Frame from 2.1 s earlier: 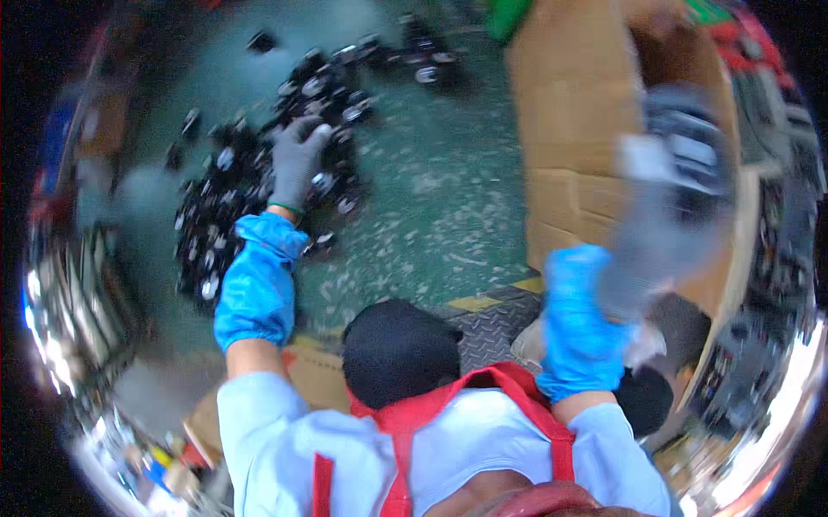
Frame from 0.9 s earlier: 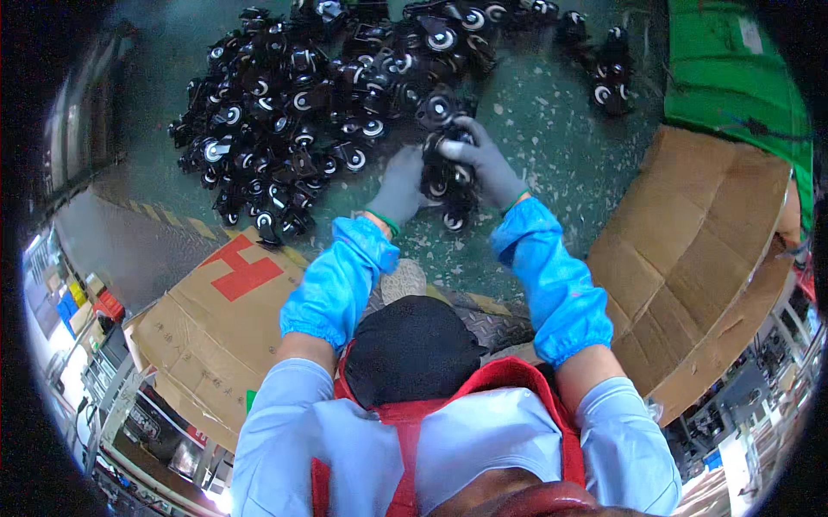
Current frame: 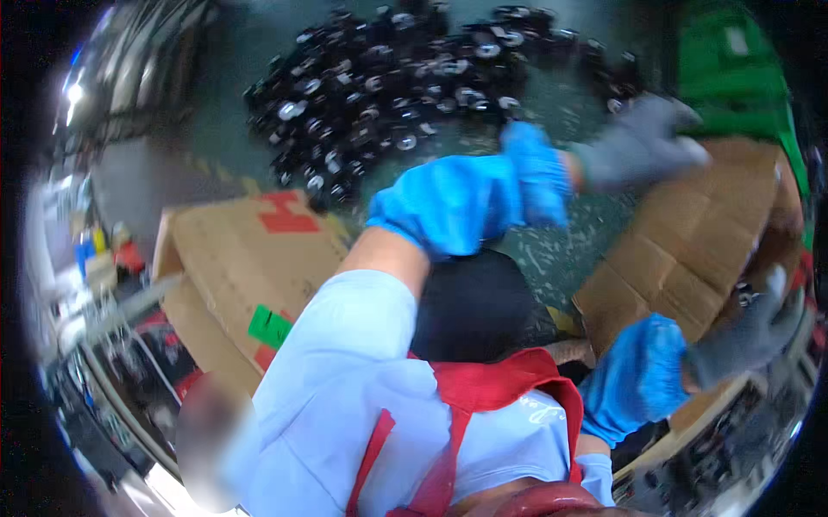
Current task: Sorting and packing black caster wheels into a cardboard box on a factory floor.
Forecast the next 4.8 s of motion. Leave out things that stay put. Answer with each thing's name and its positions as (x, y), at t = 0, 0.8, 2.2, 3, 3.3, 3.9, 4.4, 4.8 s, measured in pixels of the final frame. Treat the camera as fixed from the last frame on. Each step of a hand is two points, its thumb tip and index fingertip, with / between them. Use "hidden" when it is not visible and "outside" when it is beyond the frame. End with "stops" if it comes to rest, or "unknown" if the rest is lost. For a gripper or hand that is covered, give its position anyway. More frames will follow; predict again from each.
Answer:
handful of black caster wheels: hidden (387, 136) (767, 317) hidden hidden hidden hidden hidden
handful of black caster wheels: hidden hidden hidden (514, 196) (511, 146) (563, 166) (756, 310) hidden
black caster wheel: hidden hidden hidden (452, 220) (452, 220) (452, 220) (452, 220) (492, 209)
left hand: (699, 161)/(684, 119) (307, 148)/(305, 135) unknown
right hand: (771, 272)/(794, 263) (472, 98)/(489, 100) (780, 348)/(793, 339) (511, 197)/(522, 190) (510, 144)/(512, 140) (580, 187)/(574, 168) (773, 348)/(786, 336) (457, 217)/(495, 188)

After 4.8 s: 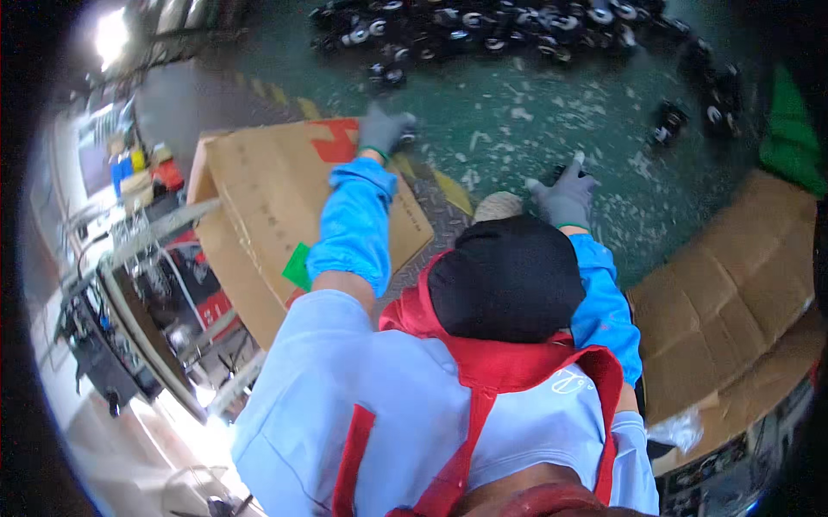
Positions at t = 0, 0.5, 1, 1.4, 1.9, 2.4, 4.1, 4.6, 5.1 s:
black caster wheel: (564, 177) (780, 397) hidden hidden hidden hidden hidden hidden hidden
black caster wheel: (402, 134) (683, 64) outside hidden hidden hidden hidden hidden hidden
black caster wheel: (668, 124) (668, 124) (668, 124) (595, 85) hidden hidden hidden hidden hidden
handful of black caster wheels: hidden hidden hidden hidden (450, 66) (498, 118) hidden hidden hidden
handful of black caster wheels: hidden hidden hidden hidden hidden hidden (559, 95) (666, 176) (799, 343)
left hand: (400, 118)/(370, 106) (676, 99)/(668, 63) outside (347, 25)/(319, 35) (398, 50)/(399, 50) (497, 102)/(504, 102) (526, 106)/(543, 74) (661, 155)/(661, 160) (782, 200)/(781, 194)
right hand: (526, 178)/(570, 156) (774, 350)/(794, 384) (690, 141)/(712, 145) (600, 61)/(615, 64) (508, 34)/(525, 44) (501, 96)/(498, 103) (576, 56)/(589, 55) (680, 172)/(698, 155) unknown

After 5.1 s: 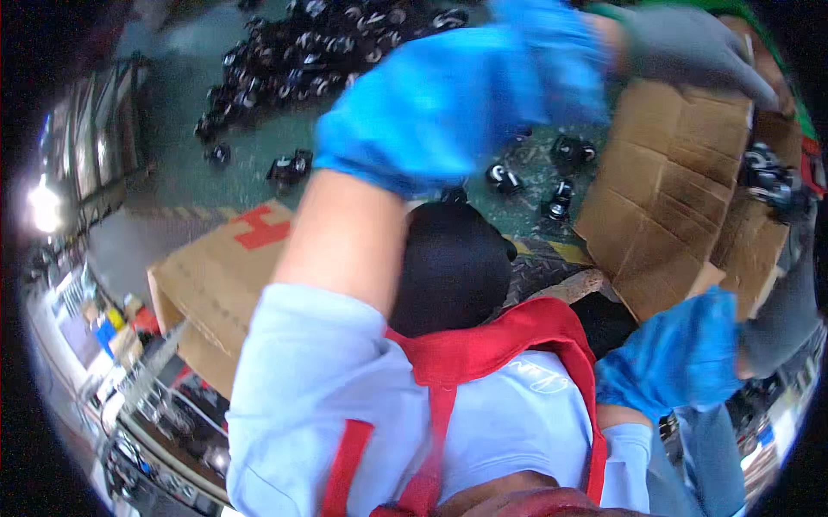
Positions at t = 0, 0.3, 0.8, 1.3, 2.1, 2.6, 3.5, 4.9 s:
handful of black caster wheels: hidden (569, 194) (528, 186) (467, 176) (801, 281) hidden hidden hidden
left hand: (674, 54)/(675, 52) (326, 141)/(301, 132) (356, 174)/(343, 141) (466, 172)/(460, 166) unknown

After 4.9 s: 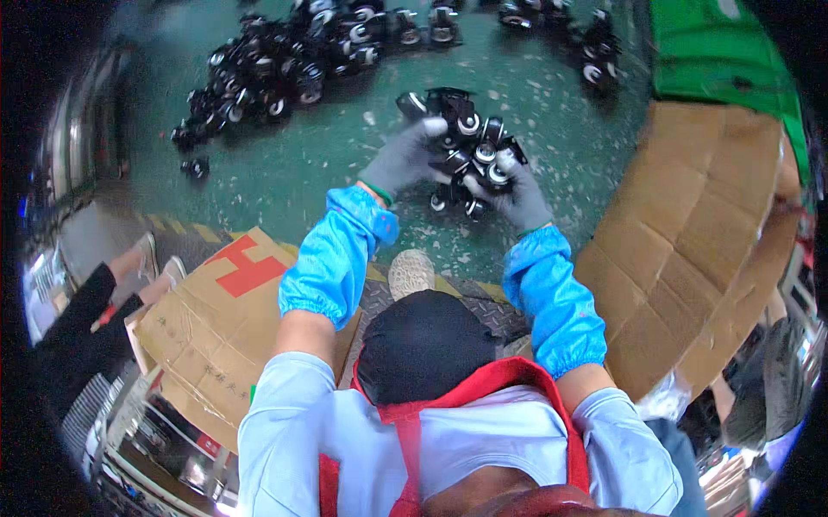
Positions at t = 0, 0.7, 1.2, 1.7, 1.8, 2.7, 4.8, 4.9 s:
handful of black caster wheels: (466, 145) (777, 380) hidden hidden hidden hidden hidden hidden
handful of black caster wheels: hidden (593, 312) (494, 207) (515, 191) (520, 193) (794, 376) hidden hidden
black caster wheel: hidden hidden (620, 130) (587, 137) (581, 143) hidden hidden hidden
handful of black caster wheels: hidden hidden hidden hidden hidden (650, 70) (770, 361) (772, 347)
left hand: (436, 124)/(456, 122) (802, 368)/(806, 319) (478, 260)/(506, 225) (488, 219)/(504, 193) (499, 219)/(520, 175) (786, 280)/(801, 210) unknown
right hand: (500, 157)/(494, 139) (764, 385)/(780, 385) (596, 146)/(637, 129) (578, 157)/(599, 122) (574, 163)/(594, 132) (743, 330)/(767, 338) (759, 362)/(774, 344) (762, 364)/(775, 345)

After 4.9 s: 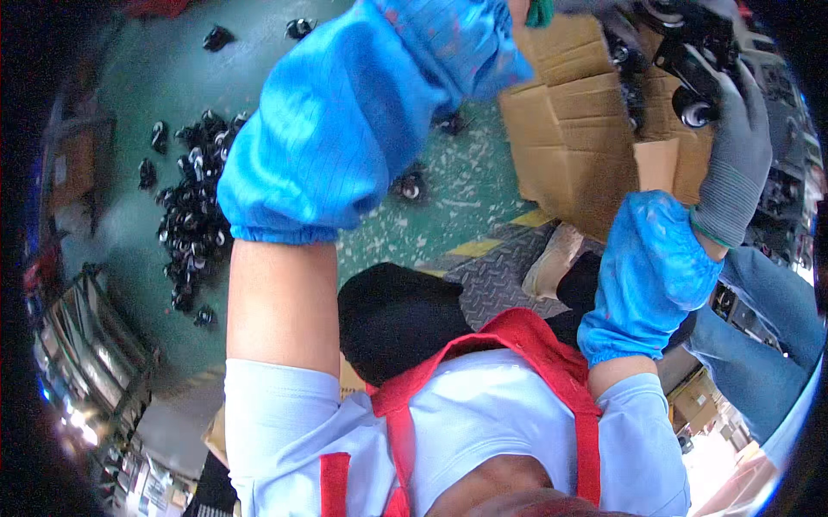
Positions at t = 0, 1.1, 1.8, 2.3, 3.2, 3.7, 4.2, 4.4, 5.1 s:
black caster wheel: (410, 186) (351, 184) hidden hidden hidden hidden hidden hidden hidden
handful of black caster wheels: (449, 123) (375, 98) hidden hidden hidden hidden hidden hidden hidden
handful of black caster wheels: hidden (227, 176) (227, 176) (227, 176) (294, 214) (424, 147) hidden hidden hidden
handful of black caster wheels: hidden hidden hidden hidden hidden hidden (493, 169) (481, 150) (458, 210)
right hand: (723, 94)/(714, 61) (366, 128)/(372, 102) (643, 15)/outside (249, 115)/(285, 80) (271, 194)/(285, 179) (424, 132)/(428, 107) unknown

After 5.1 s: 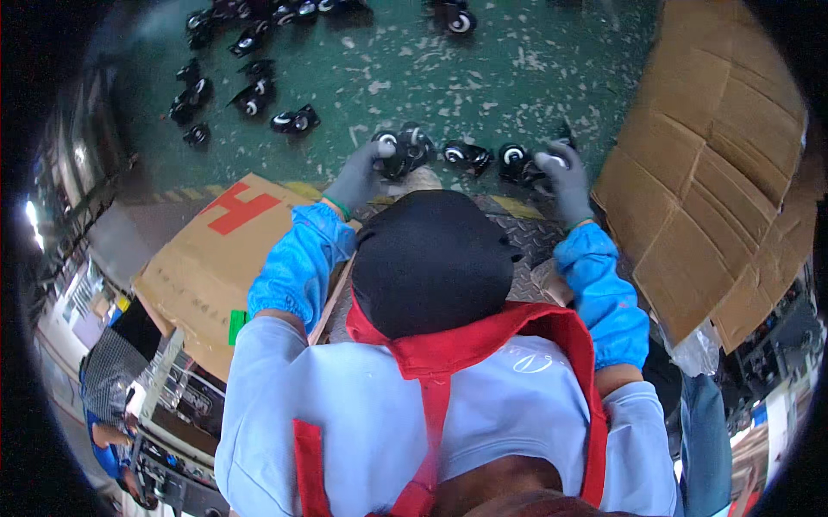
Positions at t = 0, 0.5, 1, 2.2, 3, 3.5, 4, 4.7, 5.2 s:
handful of black caster wheels: (530, 163) (481, 141) (810, 288) hidden hidden hidden hidden hidden hidden
handful of black caster wheels: hidden hidden hidden (442, 10) (629, 49) hidden hidden hidden hidden
left hand: (388, 149)/(397, 144) (466, 104)/(486, 118) unknown
right hand: (540, 159)/(546, 145) (490, 141)/(495, 118) unknown

